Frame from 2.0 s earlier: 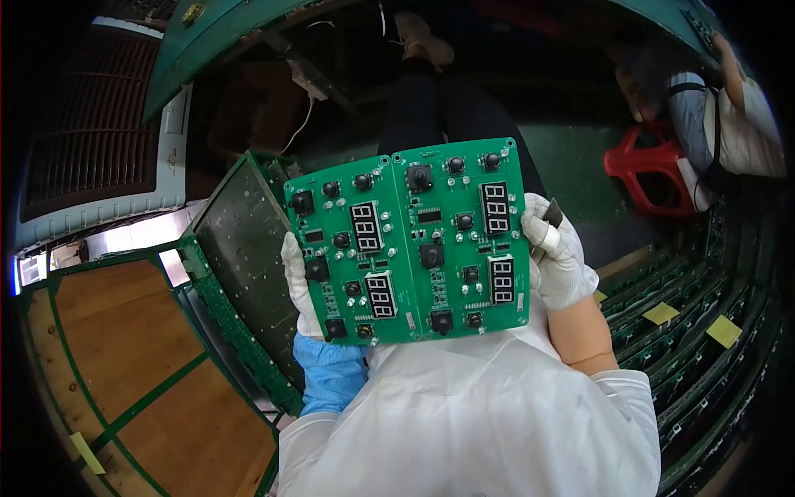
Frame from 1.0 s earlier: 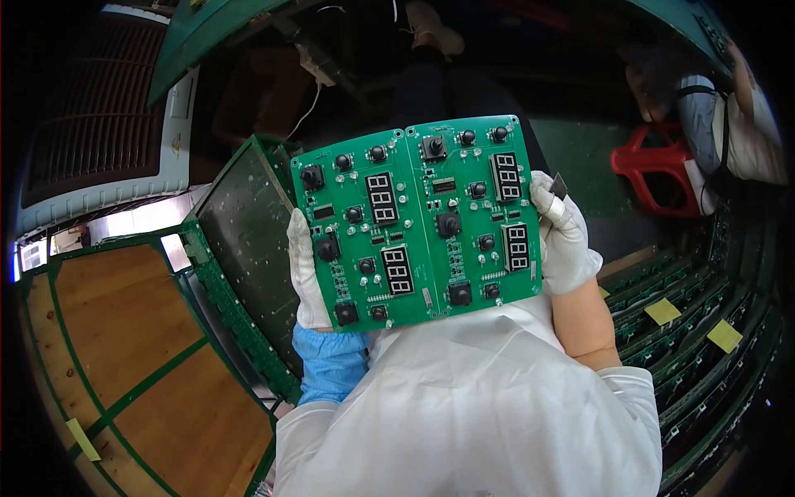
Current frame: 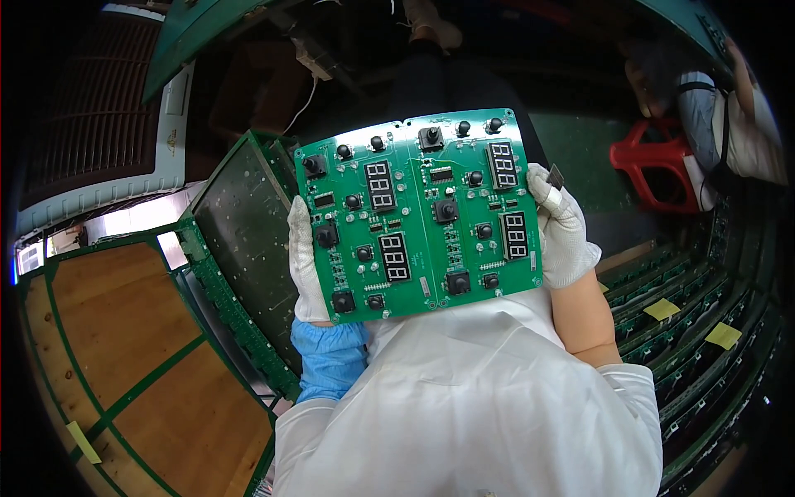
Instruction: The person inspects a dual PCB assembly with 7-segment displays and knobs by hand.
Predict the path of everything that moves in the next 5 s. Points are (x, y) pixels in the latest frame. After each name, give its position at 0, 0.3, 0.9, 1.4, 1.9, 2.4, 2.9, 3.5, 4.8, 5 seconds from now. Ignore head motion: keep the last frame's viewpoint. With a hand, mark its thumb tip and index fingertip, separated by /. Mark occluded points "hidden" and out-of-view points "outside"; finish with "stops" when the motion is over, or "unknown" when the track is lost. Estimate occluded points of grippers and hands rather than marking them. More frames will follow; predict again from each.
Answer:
green dual circuit board with displays and knobs: (420, 216) (421, 216) (419, 216) (431, 211) (484, 201) (503, 202) (506, 195) (498, 201) (479, 204) (481, 203)
flat metal blade with tape-wrapped handle: (551, 188) (552, 187) (558, 191) (575, 186) hidden hidden hidden hidden (606, 186) (601, 182)
left hand: (295, 207)/(329, 179) (297, 205)/(331, 177) (294, 212)/(325, 181) (301, 221)/(339, 188) (340, 221)/(387, 189) (381, 214)/(390, 226) (351, 208)/(422, 187) (356, 210)/(416, 185) (333, 197)/(401, 169) (336, 194)/(408, 171)
right hand: (536, 176)/(523, 172) (537, 177)/(521, 172) (545, 183)/(522, 171) (557, 180)/(538, 170) (595, 175)/(582, 159) (600, 172)/(587, 164) (591, 163)/(577, 151) (596, 170)/(583, 159) (587, 174)/(578, 166) (582, 170)/(574, 166)

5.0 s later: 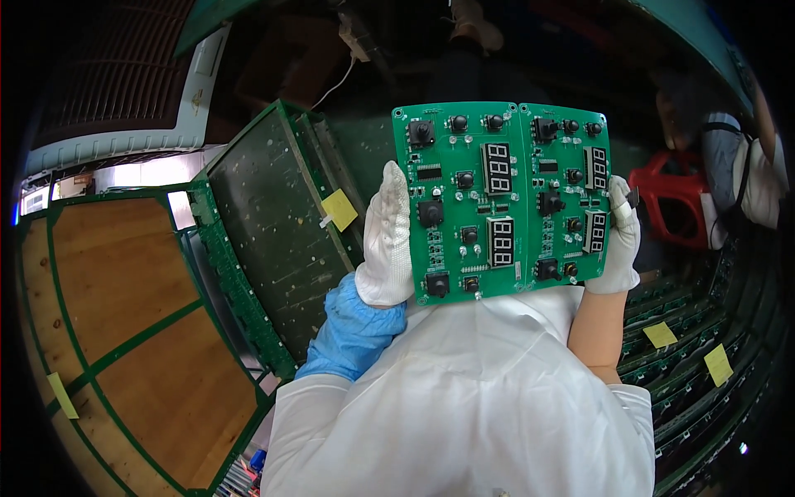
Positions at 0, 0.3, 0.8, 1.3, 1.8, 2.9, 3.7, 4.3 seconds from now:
green dual circuit board with displays and knobs: (522, 201) (520, 199) (520, 197) (516, 197) (514, 201) (474, 119) (489, 116) (492, 127)
flat metal blade with tape-wrapped handle: (631, 201) (629, 198) (628, 196) hidden hidden (545, 225) (573, 210) (575, 244)
left hand: (385, 166)/(458, 157) (387, 166)/(459, 157) (386, 166)/(456, 157) (408, 173)/(444, 163) (443, 199)/(466, 193) (479, 228)/(482, 209) (508, 241)/(495, 212) (469, 183)/(483, 187)
right hand: (615, 188)/(607, 182) (613, 184)/(606, 178) (614, 182)/(607, 176) (603, 182)/(596, 177) (597, 170)/(589, 167) (676, 146)/(619, 142) (693, 111)/(640, 102) (743, 179)/(672, 172)

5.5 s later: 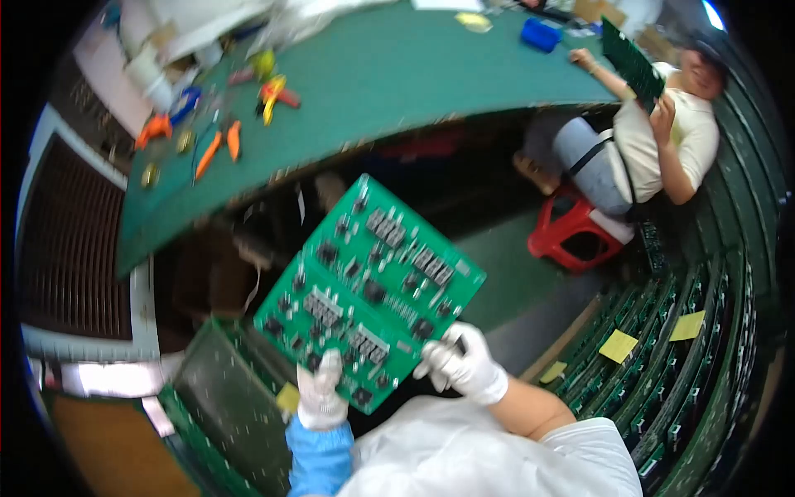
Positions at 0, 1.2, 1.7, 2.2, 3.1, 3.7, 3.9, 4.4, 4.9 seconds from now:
green dual circuit board with black connectors: hidden hidden hidden hidden hidden outside (244, 396) (322, 311) (356, 321)
flat metal blade with tape-wrapped handle: (441, 357) hidden hidden hidden hidden hidden hidden (426, 333) (455, 308)
left hand: (336, 355)/(314, 319) (334, 292)/(331, 274) (281, 426)/(284, 425) outside (367, 432)/(366, 429) (279, 494)/(283, 489) (266, 439)/(275, 447) (322, 376)/(325, 353) (329, 391)/(335, 371)
right hand: (427, 348)/(418, 347) (391, 123)/(401, 117) (487, 247)/(487, 256) (478, 272)/(482, 268) (457, 281)/(467, 280) (408, 277)/(413, 272) (374, 336)/(372, 330) (406, 318)/(396, 301) (439, 309)/(424, 288)

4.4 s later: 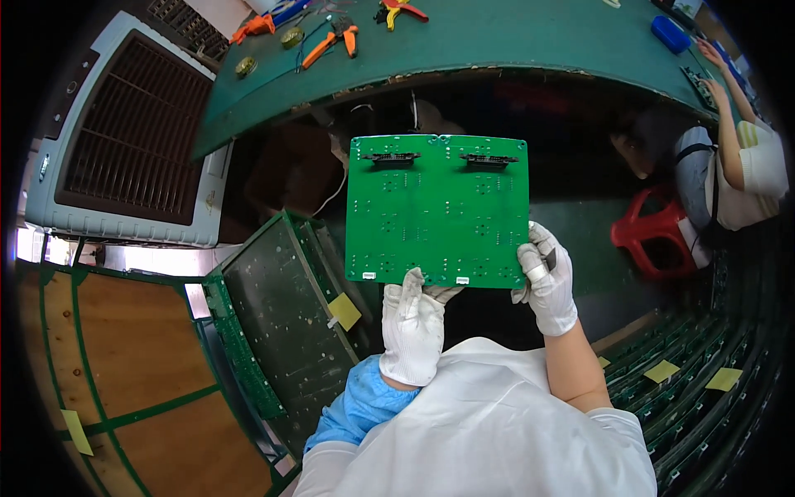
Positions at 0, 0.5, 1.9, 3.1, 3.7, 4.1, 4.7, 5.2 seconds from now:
green dual circuit board with black connectors: (437, 211) (468, 235) (467, 256) (463, 262) (454, 266) (457, 275) stops
flat metal blade with tape-wrapped handle: (537, 271) (571, 256) (575, 268) (579, 268) (570, 268) stops
left hand: (416, 281)/(424, 258) (411, 304)/(424, 283) (376, 271)/(418, 255) (366, 279)/(399, 260) (381, 291)/(405, 270) (421, 306)/(409, 281) (418, 310)/(403, 284) (426, 310)/(407, 278)
right hand: (524, 247)/(514, 228) (557, 250)/(543, 225) (562, 256)/(548, 243) (568, 253)/(550, 248) (562, 263)/(541, 258) (563, 274)/(546, 267) stops

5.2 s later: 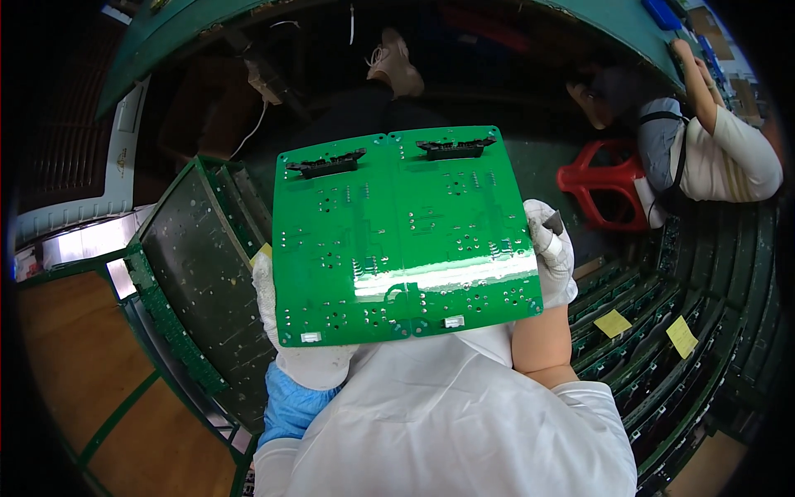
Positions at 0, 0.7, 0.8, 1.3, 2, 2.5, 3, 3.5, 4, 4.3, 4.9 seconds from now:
green dual circuit board with black connectors: (401, 231) (414, 236) (416, 237) (426, 238) (432, 238) (420, 242) (426, 243) (413, 253) (414, 250) (411, 255) (415, 266)
flat metal blade with tape-wrapped handle: (550, 229) (563, 232) (564, 233) (559, 224) (558, 225) (553, 232) (563, 244) (549, 241) (554, 240) (562, 246) (564, 282)
left hand: (362, 275)/(335, 233) (269, 273)/(313, 233) (271, 273)/(316, 232) (289, 278)/(357, 236) (302, 283)/(372, 243) (312, 310)/(320, 304) (296, 324)/(316, 295) (276, 301)/(352, 264) (269, 294)/(338, 253) (253, 305)/(332, 239) (256, 302)/(293, 249)
right hand: (533, 232)/(516, 224) (547, 228)/(529, 225) (550, 230)/(532, 230) (540, 214)/(535, 220) (537, 218)/(538, 223) (530, 224)/(535, 232) (539, 235)/(540, 242) (525, 231)/(526, 238) (529, 231)/(528, 241) (533, 241)/(536, 251) (535, 280)/(532, 277)

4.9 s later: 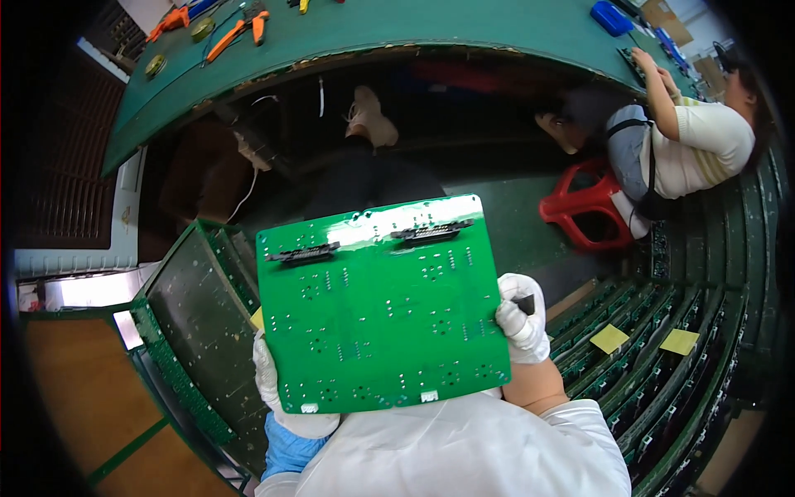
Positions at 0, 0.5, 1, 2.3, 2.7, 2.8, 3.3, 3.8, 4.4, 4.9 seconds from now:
green dual circuit board with black connectors: (383, 308) (388, 316) (392, 308) (416, 298) (411, 300) (407, 297) (408, 294) (401, 298) (393, 300) (402, 313)
flat metal blade with tape-wrapped handle: (522, 307) (532, 313) (518, 293) (517, 270) (516, 269) (515, 266) (522, 268) (525, 271) (520, 274) (512, 264)
left hand: (255, 344)/(285, 301) (305, 386)/(310, 343) (324, 385)/(324, 334) (357, 387)/(358, 322) (343, 389)/(358, 329) (337, 387)/(356, 324) (315, 368)/(355, 325) (281, 343)/(343, 303) (330, 311)/(246, 273) (343, 314)/(276, 266)
right hand: (492, 309)/(492, 307) (498, 321)/(506, 315) (488, 298)/(491, 294) (498, 267)/(501, 272) (490, 262)/(501, 271) (487, 259)/(496, 266) (497, 262)/(503, 268) (498, 265)/(500, 268) (494, 266)/(501, 277) (490, 260)/(495, 274)

